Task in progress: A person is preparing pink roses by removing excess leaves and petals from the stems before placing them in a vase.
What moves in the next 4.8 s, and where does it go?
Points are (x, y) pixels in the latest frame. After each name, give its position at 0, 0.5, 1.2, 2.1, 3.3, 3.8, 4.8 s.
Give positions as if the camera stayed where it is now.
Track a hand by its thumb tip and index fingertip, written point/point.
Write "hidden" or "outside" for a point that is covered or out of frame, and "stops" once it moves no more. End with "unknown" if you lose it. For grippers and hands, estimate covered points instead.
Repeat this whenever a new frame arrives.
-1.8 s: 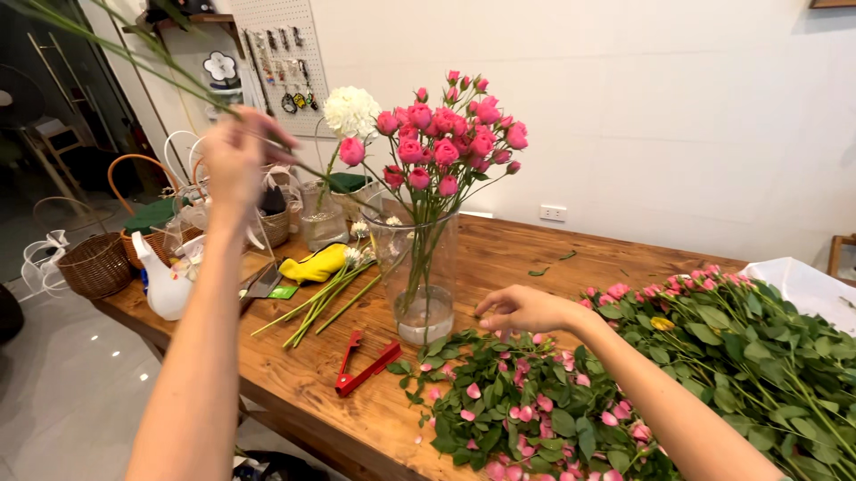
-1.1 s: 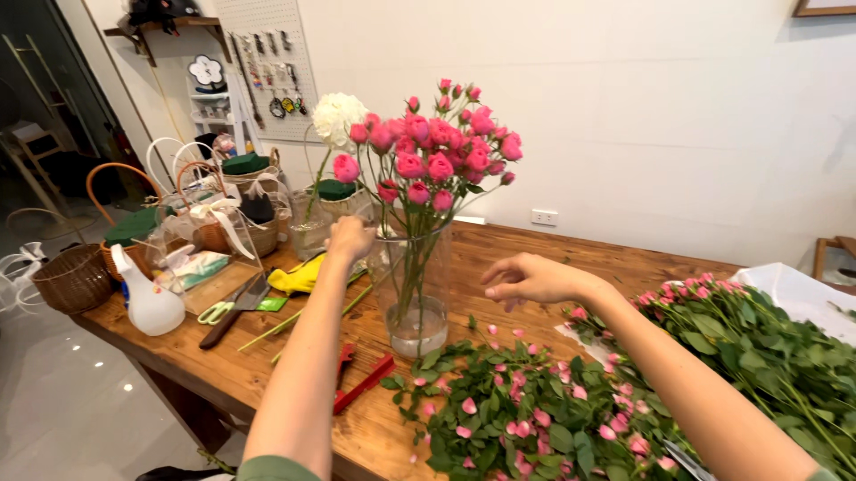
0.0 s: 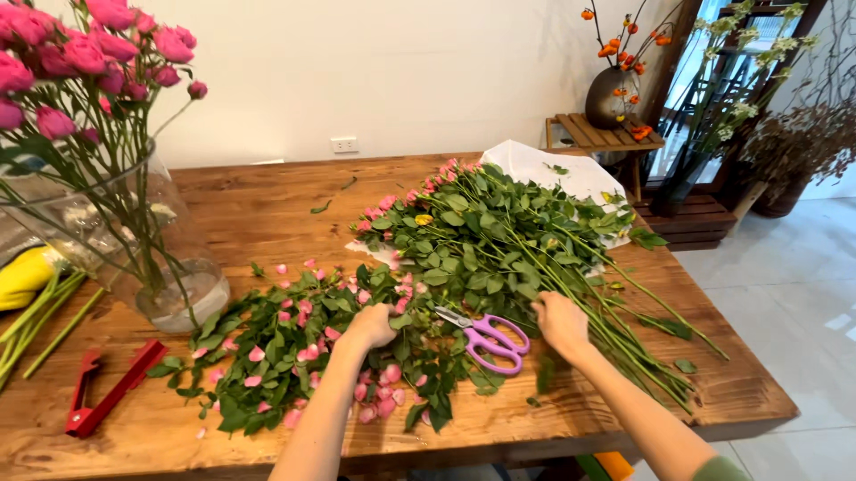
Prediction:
pink spray rose stem: hidden (538, 274) (535, 222) (431, 309) (438, 330) (424, 323) (445, 288)
left hand: (398, 332)/(400, 318) (401, 330)/(398, 319) (395, 327)/(398, 319) (425, 290)/(399, 284) (431, 308)/(428, 306) (401, 272)/(357, 241) (374, 255)/(351, 249)
right hand: (531, 308)/(534, 307) (531, 303)/(535, 299) (540, 237)/(532, 231) (439, 314)/(431, 317) (439, 318)/(438, 330) (429, 329)/(424, 326) (449, 290)/(436, 299)

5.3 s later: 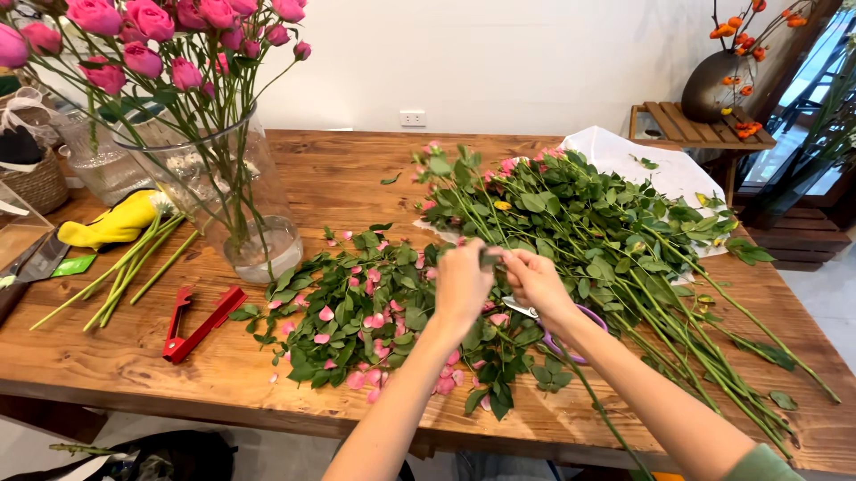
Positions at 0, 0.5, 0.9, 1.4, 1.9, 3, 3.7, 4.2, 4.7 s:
pink spray rose stem: (506, 259) (495, 272) (499, 269) (490, 265) (491, 269) (494, 257) (518, 223) (488, 222) (414, 197)
left hand: (493, 263)/(494, 263) (457, 224)/(447, 205) (464, 271)/(465, 263) (403, 219)/(404, 212) (470, 246)/(470, 255) (493, 274)/(499, 279) (399, 227)/(408, 238) (489, 213)/(475, 216) (419, 174)/(423, 177)
right hand: (505, 256)/(495, 262) (499, 270)/(489, 276) (500, 270)/(494, 266) (489, 273)/(486, 260) (491, 279)/(486, 266) (491, 249)/(486, 255) (510, 218)/(509, 215) (488, 247)/(485, 227) (506, 286)/(498, 283)

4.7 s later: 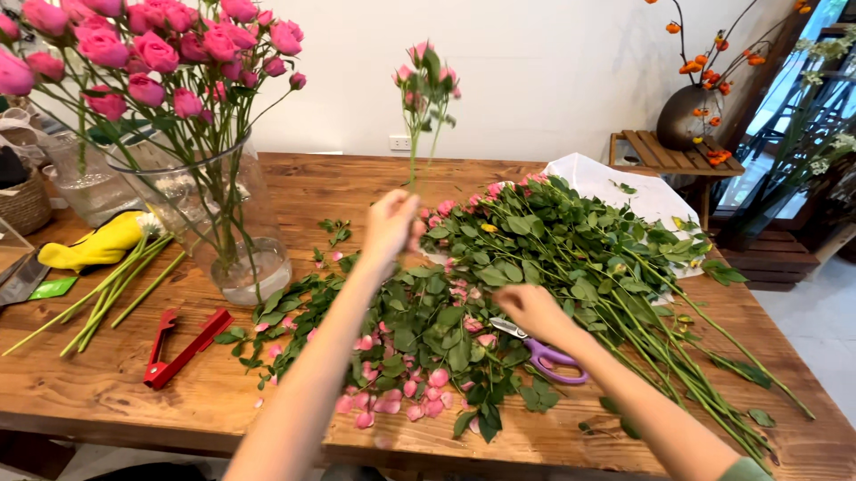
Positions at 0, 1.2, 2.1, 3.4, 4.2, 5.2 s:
pink spray rose stem: (408, 220) (359, 304) (376, 301) (358, 302) (353, 309) (360, 301)
purple-handled scissors: (546, 354) (506, 314) (477, 318) (492, 306) (489, 301) (495, 307)
left hand: (414, 198)/(417, 201) (370, 299)/(371, 310) (391, 301)/(392, 306) (380, 293)/(388, 283) (381, 292)/(390, 284) (393, 287)/(397, 273)
right hand: (497, 307)/(490, 304) (512, 274)/(476, 308) (497, 268)/(448, 306) (505, 262)/(458, 297) (502, 259)/(464, 293) (516, 260)/(463, 295)

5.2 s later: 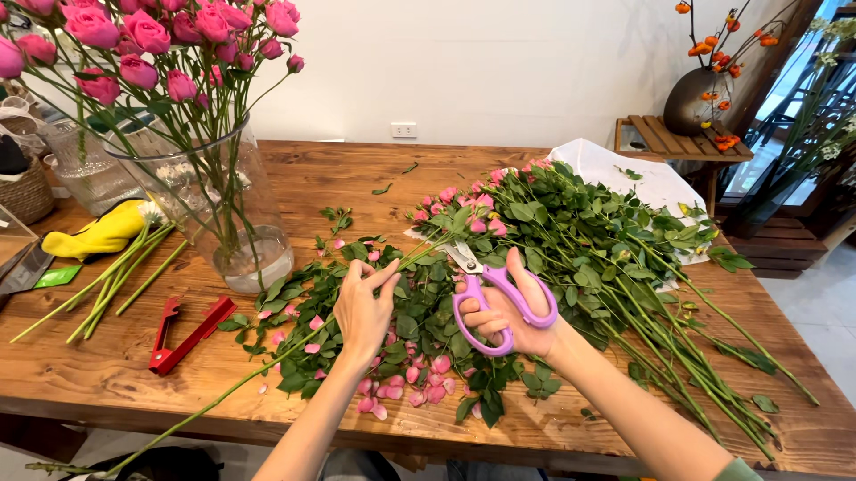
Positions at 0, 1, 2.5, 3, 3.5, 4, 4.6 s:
pink spray rose stem: (361, 291) (360, 293) (363, 293) (369, 298) (353, 225) (366, 233) (391, 243)
purple-handled scissors: (495, 297) (496, 296) (495, 297) (521, 278) (524, 326) (601, 365) (601, 358)
left hand: (394, 277)/(398, 263) (392, 274)/(396, 262) (397, 273)/(399, 260) (398, 286)/(401, 290) (340, 193)/(358, 193) (333, 196)/(344, 193) (356, 212)/(365, 209)
right hand: (518, 249)/(464, 285) (523, 246)/(464, 282) (519, 249)/(463, 281) (536, 241)/(502, 262) (522, 279)/(491, 328) (563, 325)/(578, 386) (571, 312)/(570, 376)

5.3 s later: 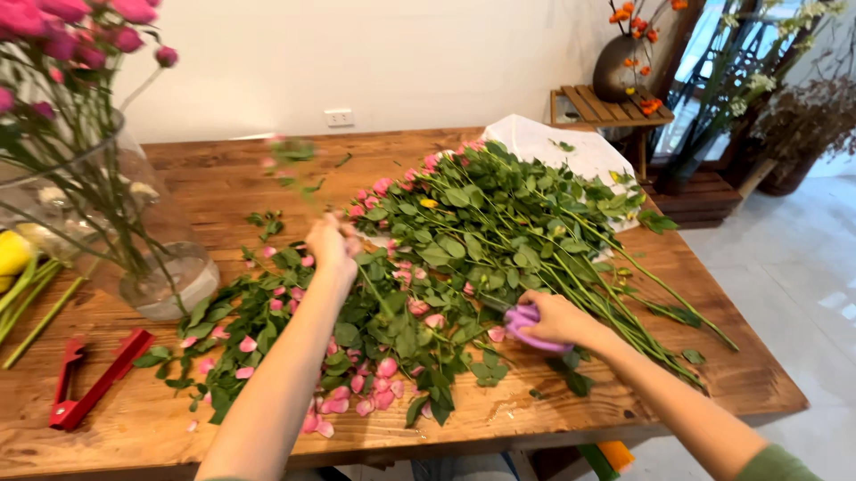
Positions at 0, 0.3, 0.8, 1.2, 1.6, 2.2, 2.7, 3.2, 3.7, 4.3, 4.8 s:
pink spray rose stem: (348, 251) (370, 267) (418, 288) (396, 302) (404, 312) (406, 310) (403, 305) (396, 316) (407, 343) (466, 418) (515, 444)
left hand: (323, 216)/(334, 214) (373, 250)/(387, 252) (392, 280)/(392, 276) (406, 237)/(393, 236) (404, 253)/(398, 255) (375, 234)/(369, 227) (398, 249)/(392, 255) (385, 246)/(374, 228) (409, 297)/(406, 269) (415, 333)/(413, 307) (512, 440)/(494, 443)
right hand: (513, 339)/(513, 312) (441, 258)/(442, 250) (407, 260)/(410, 232) (399, 261)/(391, 238) (416, 254)/(398, 252) (403, 253)/(402, 243) (404, 247)/(398, 244) (398, 274)/(399, 261) (428, 284)/(422, 291) (421, 310)/(436, 349) (469, 307)/(463, 316)

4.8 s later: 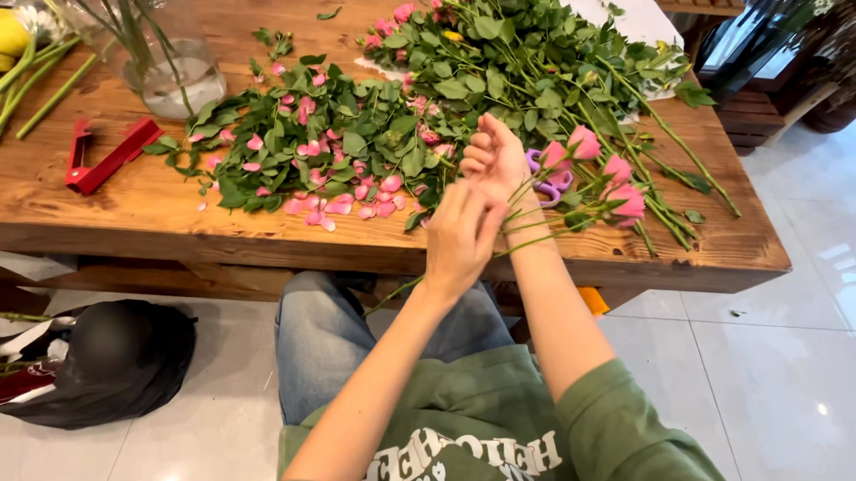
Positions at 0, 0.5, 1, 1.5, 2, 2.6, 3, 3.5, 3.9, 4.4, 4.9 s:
pink spray rose stem: (508, 234) (412, 130) (425, 163) (435, 172) (426, 170) (438, 157) (437, 145) (441, 147) (442, 146) (441, 145) (443, 159)
left hand: (510, 205)/(491, 213) (393, 124)/(404, 153) (404, 164)/(403, 172) (403, 122)/(399, 109) (416, 126)/(404, 116) (430, 92)/(425, 88) (434, 102)/(429, 100) (441, 88)/(426, 67) (443, 76)/(424, 79) (437, 80)/(425, 85) (362, 79)/(361, 56)
right hand: (485, 113)/(477, 121) (460, 81)/(438, 73) (404, 136)/(416, 106) (418, 134)/(423, 112) (404, 131)/(423, 127) (415, 144)/(413, 100) (429, 99)/(431, 84) (423, 92)/(433, 89) (426, 90)/(435, 94) (430, 90)/(440, 94) (430, 122)/(423, 92)

